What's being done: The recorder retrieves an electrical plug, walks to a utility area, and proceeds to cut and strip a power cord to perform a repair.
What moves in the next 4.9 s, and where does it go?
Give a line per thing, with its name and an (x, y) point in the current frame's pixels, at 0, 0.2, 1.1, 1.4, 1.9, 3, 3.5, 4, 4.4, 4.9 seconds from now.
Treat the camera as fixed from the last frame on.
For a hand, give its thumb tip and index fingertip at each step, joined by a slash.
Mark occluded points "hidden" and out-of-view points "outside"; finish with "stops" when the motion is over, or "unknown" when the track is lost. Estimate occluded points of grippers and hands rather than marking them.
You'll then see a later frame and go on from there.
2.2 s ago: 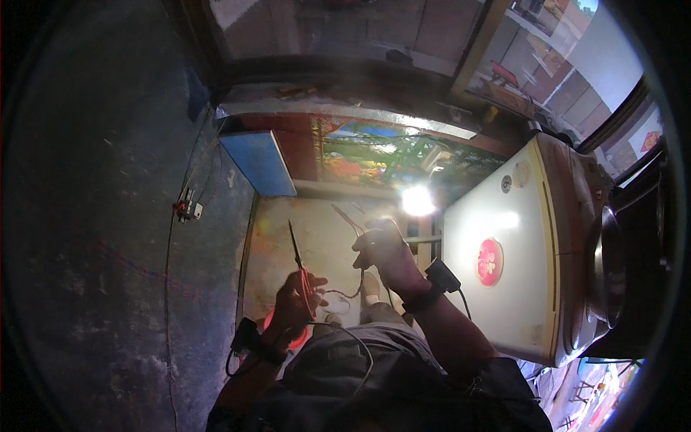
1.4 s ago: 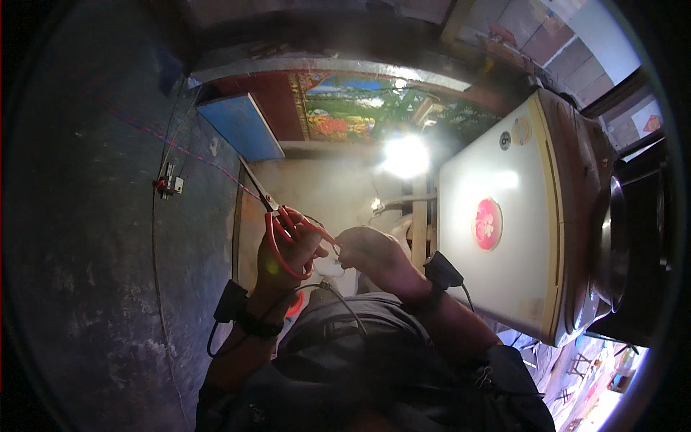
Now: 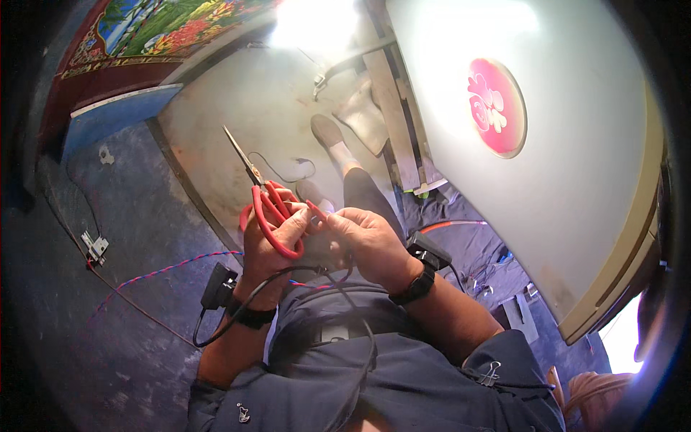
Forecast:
red-handled scissors: (262, 191) (267, 181) (255, 189) (249, 191) (241, 195) (224, 204) stops
red and blue twisted wire: (321, 215) (324, 207) (310, 219) (301, 217) (291, 219) (281, 227) (283, 225) (286, 222) (288, 222) (292, 222)
left hand: (305, 210)/(299, 201) (306, 202)/(300, 194) (292, 208)/(284, 194) (287, 209)/(278, 196) (277, 211)/(268, 197) (255, 215)/(252, 208) (258, 214)/(251, 208) (259, 212)/(256, 207) (257, 212)/(256, 211) (263, 215)/(258, 206)
right hand: (334, 216)/(324, 227) (337, 207)/(326, 219) (319, 212)/(312, 228) (312, 216)/(305, 228) (302, 220)/(300, 227) (293, 228)/(293, 238) (293, 230)/(291, 237) (299, 227)/(296, 233) (303, 221)/(299, 233) (305, 224)/(303, 235)

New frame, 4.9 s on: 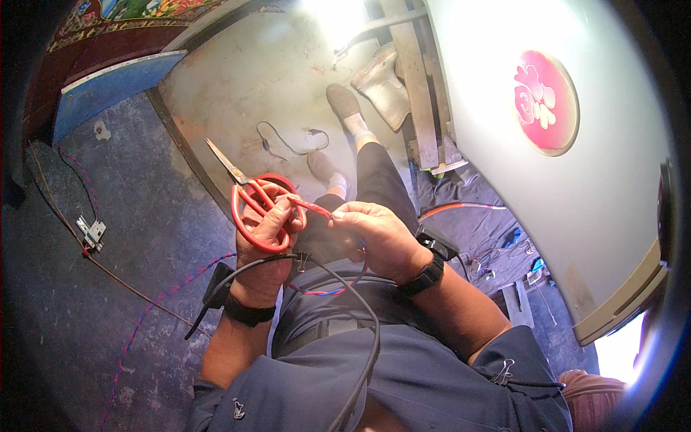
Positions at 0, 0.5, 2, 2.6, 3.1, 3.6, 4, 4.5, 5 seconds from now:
red-handled scissors: (247, 189) (251, 188) (260, 191) (265, 190) (265, 193) (266, 196) (263, 195) stops
red and blue twisted wire: (323, 212) (322, 217) (321, 216) (315, 226) stops
left hand: (289, 202)/(283, 191) (297, 207)/(286, 188) (304, 209)/(298, 195) (306, 216)/(292, 193) (292, 210)/(291, 198) (298, 223)/(292, 201) (300, 225)/(291, 200) stops
right hand: (339, 214)/(335, 226) (339, 218)/(335, 233) (332, 218)/(331, 234) (323, 234)/(332, 232) (324, 235)/(331, 234) (328, 234)/(331, 240) (328, 234)/(334, 238) (328, 233)/(336, 233) (327, 234)/(336, 228)

